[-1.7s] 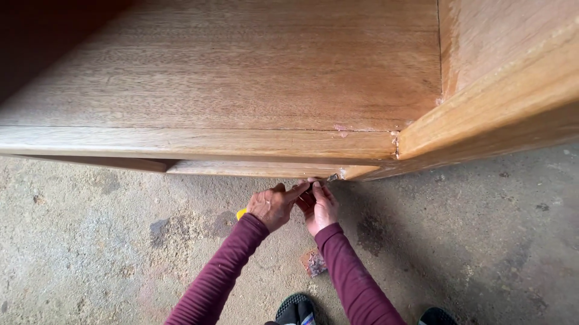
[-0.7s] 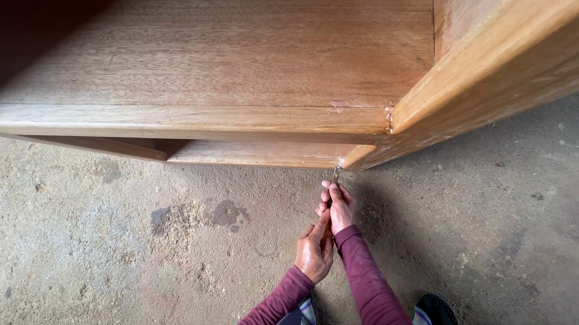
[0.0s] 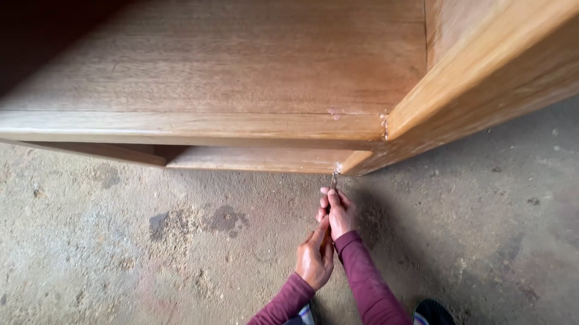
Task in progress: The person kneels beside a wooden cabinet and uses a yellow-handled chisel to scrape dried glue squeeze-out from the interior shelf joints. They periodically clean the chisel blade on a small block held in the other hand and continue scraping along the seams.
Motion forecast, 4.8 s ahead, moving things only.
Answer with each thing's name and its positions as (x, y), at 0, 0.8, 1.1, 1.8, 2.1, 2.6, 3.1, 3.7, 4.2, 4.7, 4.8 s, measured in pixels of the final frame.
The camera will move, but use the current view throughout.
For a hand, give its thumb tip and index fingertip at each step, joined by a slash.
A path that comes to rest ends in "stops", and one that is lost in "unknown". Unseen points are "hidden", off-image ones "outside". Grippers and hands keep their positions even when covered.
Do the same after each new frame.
yellow-handled chisel: (327, 226) (285, 196) (292, 175) (310, 170) (304, 168) (291, 178) (283, 171) (289, 171) stops
left hand: (326, 236)/(328, 211) (275, 201)/(292, 191) (320, 189)/(324, 175) (334, 186)/(327, 186) (322, 183)/(314, 188) (312, 186)/(305, 184) (300, 170)/(312, 163) (302, 173)/(320, 166) (295, 169)/(317, 168) (297, 172)/(317, 165) (299, 175)/(319, 168)
right hand: (330, 190)/(322, 191) (322, 183)/(313, 184) (325, 173)/(316, 171) (339, 170)/(329, 165) (327, 167)/(319, 171) (323, 176)/(311, 172) (387, 171)/(396, 159) (356, 145)/(369, 122) stops

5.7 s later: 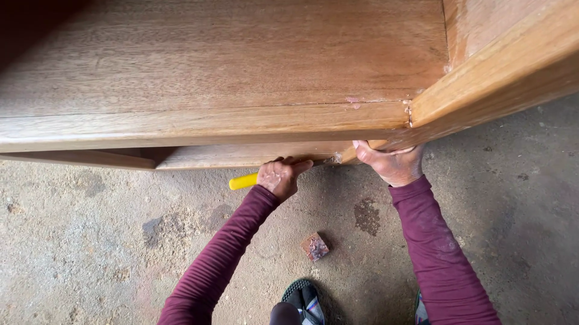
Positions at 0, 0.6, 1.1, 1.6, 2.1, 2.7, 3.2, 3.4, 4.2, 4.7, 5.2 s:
yellow-handled chisel: (280, 173) (283, 168) (285, 180) (320, 215) (334, 211) (337, 214) (335, 207) (335, 193) (289, 184) (302, 148) (301, 145)
left hand: (292, 172)/(311, 163) (295, 167)/(314, 159) (293, 170)/(308, 160) (322, 206)/(322, 187) (335, 201)/(331, 183) (338, 208)/(331, 185) (339, 201)/(330, 179) (338, 187)/(330, 164) (292, 172)/(313, 146) (325, 161)/(324, 149) (329, 158)/(329, 151)
right hand: (358, 142)/(375, 116) (357, 144)/(372, 119) (357, 143)/(376, 114) (355, 141)/(375, 115) (354, 143)/(368, 120) (354, 141)/(373, 116) (357, 133)/(385, 104) (375, 141)/(388, 109) (357, 139)/(381, 108) (359, 140)/(386, 103) (356, 141)/(383, 107)

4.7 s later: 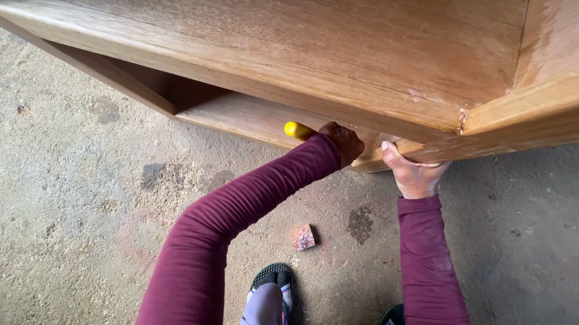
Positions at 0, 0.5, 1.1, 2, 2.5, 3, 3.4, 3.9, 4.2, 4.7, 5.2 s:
yellow-handled chisel: (324, 143) (323, 140) (319, 137) (336, 133) (321, 135) (323, 138) (319, 144) (321, 152) (324, 151) (257, 183) (264, 225)
left hand: (342, 160)/(344, 150) (346, 159)/(347, 154) (343, 157)/(344, 150) (345, 156)/(344, 150) (348, 149)/(347, 145) (348, 153)/(348, 151) (342, 160)/(341, 155) (348, 170)/(346, 163) (346, 164)/(340, 163) (281, 172)/(292, 161) (271, 201)/(281, 201)
right hand: (388, 147)/(423, 122) (384, 148)/(418, 124) (387, 148)/(428, 121) (387, 148)/(431, 121) (390, 149)/(438, 123) (389, 149)/(430, 123) (390, 147)/(424, 125) (387, 146)/(419, 122) (388, 146)/(420, 125) (386, 177)/(422, 138) (318, 258)/(305, 221)

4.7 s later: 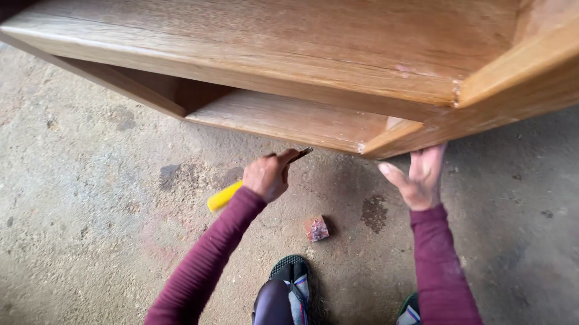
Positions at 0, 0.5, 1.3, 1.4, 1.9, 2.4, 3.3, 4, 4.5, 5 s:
yellow-handled chisel: (261, 178) (270, 218) (273, 234) (273, 236) (275, 240) (232, 210) (241, 207) (252, 205) stops
small glue-smeared wooden block: (316, 228) (316, 228) (318, 191) (318, 190) (319, 183) (317, 182) (324, 192) (324, 193) (322, 194) (320, 196)
left hand: (283, 165)/(294, 154) (275, 194)/(285, 194) (286, 226)/(288, 210) (287, 227)/(290, 210) (291, 229)/(293, 214) (262, 210)/(275, 195) (276, 209)/(283, 194) (293, 206)/(289, 201) stops
right hand: (385, 161)/(419, 119) (327, 249)/(312, 213) (316, 206)/(329, 178) (314, 205)/(329, 179) (317, 199)/(330, 174) (315, 199)/(327, 167) (330, 188)/(322, 171) (329, 190)/(322, 175) (328, 190)/(320, 176) (329, 190)/(317, 178)

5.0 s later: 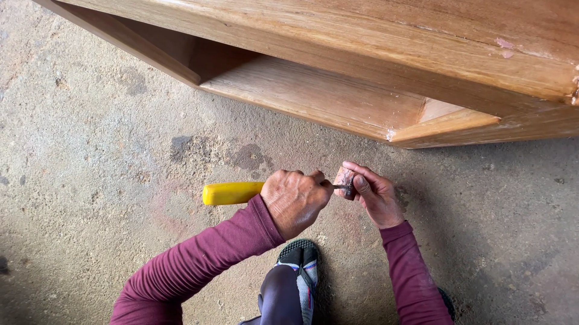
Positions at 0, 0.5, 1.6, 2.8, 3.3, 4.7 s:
yellow-handled chisel: (275, 190) (269, 194) (316, 149) (330, 126) stops
small glue-smeared wooden block: (346, 183) (341, 187) (355, 197) (351, 205) stops
left hand: (317, 196)/(319, 192) (310, 199)/(314, 196) (338, 146)/(356, 139) (346, 136)/(367, 129) (345, 139)/(367, 131) (353, 136)/(359, 134)
right hand: (360, 180)/(345, 164) (355, 181)/(339, 168) (371, 190)/(352, 182) (364, 199)/(348, 192) stops

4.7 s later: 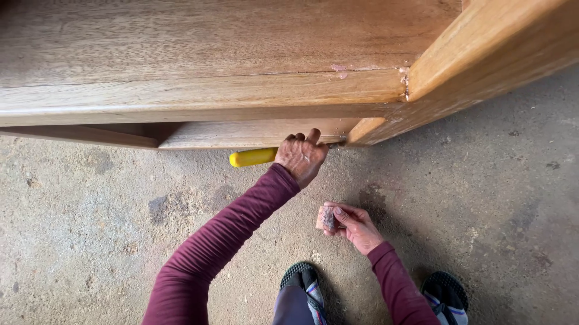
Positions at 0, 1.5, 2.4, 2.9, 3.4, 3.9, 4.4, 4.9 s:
yellow-handled chisel: (287, 153) (300, 134) (215, 250) (195, 262) (226, 266) (232, 277) (220, 282) (214, 284)
small glue-smeared wooden block: (327, 218) (322, 223) (291, 240) (291, 240) (300, 229) (252, 250) (231, 259) (234, 263)
left hand: (312, 154)/(317, 150) (340, 140)/(321, 142) (222, 228)/(224, 219) (198, 240)/(196, 232) (234, 247)/(236, 236) (256, 273)/(250, 236) (241, 277)/(236, 241) (243, 279)/(232, 248)
right hand: (338, 211)/(326, 206) (334, 218)/(326, 208) (295, 178)/(313, 142) (304, 227)/(285, 191) (319, 238)/(313, 212) (270, 259)/(271, 230) (257, 266)/(256, 233) (252, 277)/(247, 245)

